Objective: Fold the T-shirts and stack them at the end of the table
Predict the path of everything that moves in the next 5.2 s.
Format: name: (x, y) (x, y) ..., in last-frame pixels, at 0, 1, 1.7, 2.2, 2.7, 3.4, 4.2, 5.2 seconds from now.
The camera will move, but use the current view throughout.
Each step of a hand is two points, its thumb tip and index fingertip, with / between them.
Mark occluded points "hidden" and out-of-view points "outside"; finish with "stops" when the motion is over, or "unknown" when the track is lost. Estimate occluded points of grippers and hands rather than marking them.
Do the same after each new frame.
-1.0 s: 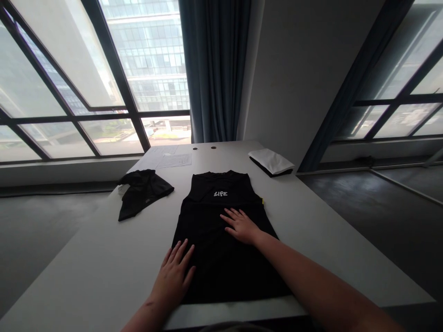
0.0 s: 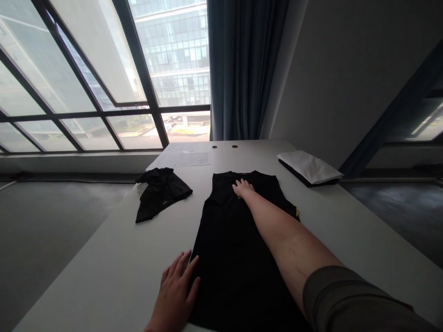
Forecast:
black sleeveless T-shirt with white and yellow print: (239, 238) (242, 236) (256, 231) (255, 234) (253, 231) (264, 229) (246, 236) (244, 233)
left hand: (192, 276)/(198, 257) (186, 294)/(188, 297) (230, 311)/(232, 307) (242, 288)/(250, 260) (240, 252)/(239, 230) (237, 255)/(238, 232) (333, 298)/(336, 299) (265, 308)/(264, 304)
right hand: (233, 185)/(237, 180) (210, 182)/(212, 176) (231, 176)/(231, 177) (234, 183)/(238, 174) (224, 178)/(226, 172) (259, 169)/(258, 169) (275, 181)/(268, 178) (246, 181)/(246, 174)

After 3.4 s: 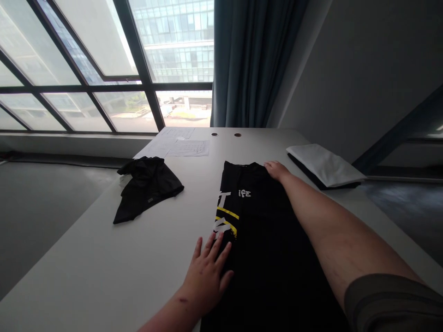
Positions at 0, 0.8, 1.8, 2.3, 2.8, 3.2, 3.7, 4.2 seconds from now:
black sleeveless T-shirt with white and yellow print: (263, 231) (242, 236) (239, 234) (241, 233) (240, 225) stops
left hand: (229, 271)/(233, 243) outside outside outside outside outside outside outside
right hand: (265, 164)/(263, 163) (282, 179)/(273, 174) (247, 177)/(248, 169) (251, 196)/(248, 185) outside/(262, 314) outside outside outside

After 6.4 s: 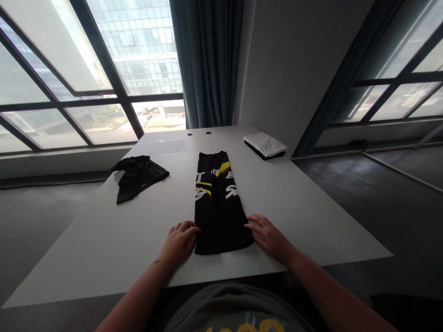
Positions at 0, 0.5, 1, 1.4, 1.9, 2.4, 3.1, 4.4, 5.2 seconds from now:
left hand: (193, 236)/(200, 231) (194, 243)/(206, 237) (193, 228)/(193, 233) (197, 211)/(196, 209) (194, 211)/(195, 208) (208, 230)/(210, 213) (202, 208)/(203, 195) (205, 164)/(206, 159) (203, 183)/(206, 183)
right hand: (254, 233)/(243, 226) (254, 235)/(240, 231) (248, 226)/(249, 235) (242, 211)/(242, 211) (242, 205)/(240, 202) (231, 228)/(228, 212) (236, 211)/(232, 201) (229, 163)/(226, 159) (240, 180)/(233, 181)

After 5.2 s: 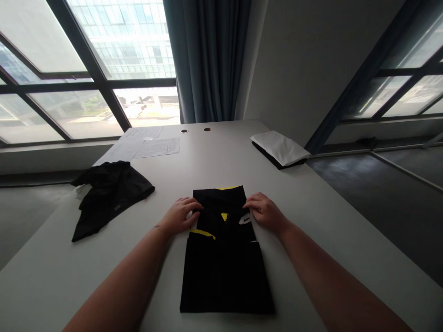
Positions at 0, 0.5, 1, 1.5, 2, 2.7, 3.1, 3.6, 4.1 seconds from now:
black sleeveless T-shirt with white and yellow print: (224, 244) (224, 244) (224, 245) (223, 247) (225, 249) (229, 260) (230, 259) (231, 260) (230, 255)
left hand: (200, 211)/(205, 209) (214, 207)/(214, 192) (202, 209)/(202, 194) (197, 311)/(211, 292) (181, 291)/(200, 281) (195, 233)/(193, 238) (194, 233)/(197, 230) (195, 235)/(197, 233) (196, 231)/(198, 228)
right hand: (253, 205)/(243, 207) (230, 201)/(233, 187) (242, 204)/(238, 191) (264, 308)/(241, 289) (269, 295)/(249, 285) (252, 228)/(253, 229) (253, 227)/(251, 226) (254, 226)/(252, 226) (252, 222)/(251, 222)

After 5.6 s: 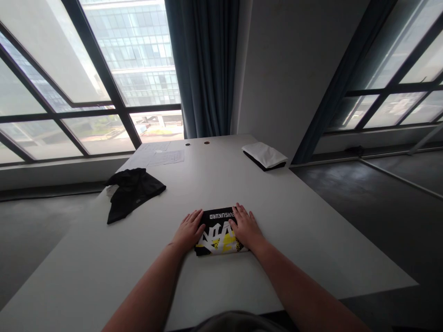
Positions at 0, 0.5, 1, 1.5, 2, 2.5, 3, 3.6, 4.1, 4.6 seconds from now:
black sleeveless T-shirt with white and yellow print: (221, 231) (225, 230) (225, 230) (234, 233) (223, 238) (222, 238) (223, 230) (250, 184) (257, 160) (261, 150)
left hand: (203, 224)/(204, 211) (218, 238)/(220, 222) (206, 218)/(207, 210) (224, 211)/(222, 215) (211, 214)/(212, 218) (211, 215)/(215, 215) (203, 209)/(205, 212) (200, 207)/(200, 210) stops
right hand: (231, 219)/(232, 206) (238, 215)/(243, 205) (240, 212)/(239, 206) (246, 206)/(246, 201) (237, 226)/(229, 217) (239, 226)/(229, 216) (239, 226)/(231, 207) (257, 181)/(240, 171) unknown

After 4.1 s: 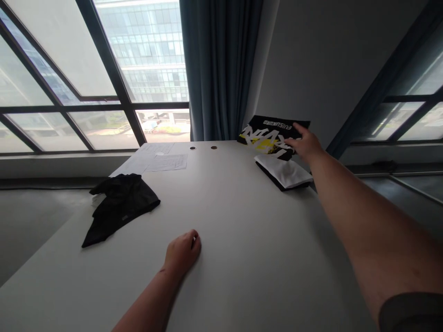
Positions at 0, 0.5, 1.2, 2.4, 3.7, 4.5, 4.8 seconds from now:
black sleeveless T-shirt with white and yellow print: (280, 189) (281, 167) stops
crumpled plain black T-shirt: (121, 203) (121, 203) (121, 203) (181, 231) (230, 248) (213, 293) (212, 301)
crumpled white garment: (98, 200) (98, 200) (98, 200) (98, 200) (121, 203) (114, 205) (114, 205)
left hand: (197, 238)/(197, 240) (196, 238)/(196, 241) (197, 234)/(198, 235) (203, 264)/(204, 261) (142, 208)/(141, 198) (187, 224)/(185, 212) (193, 226)/(194, 222)

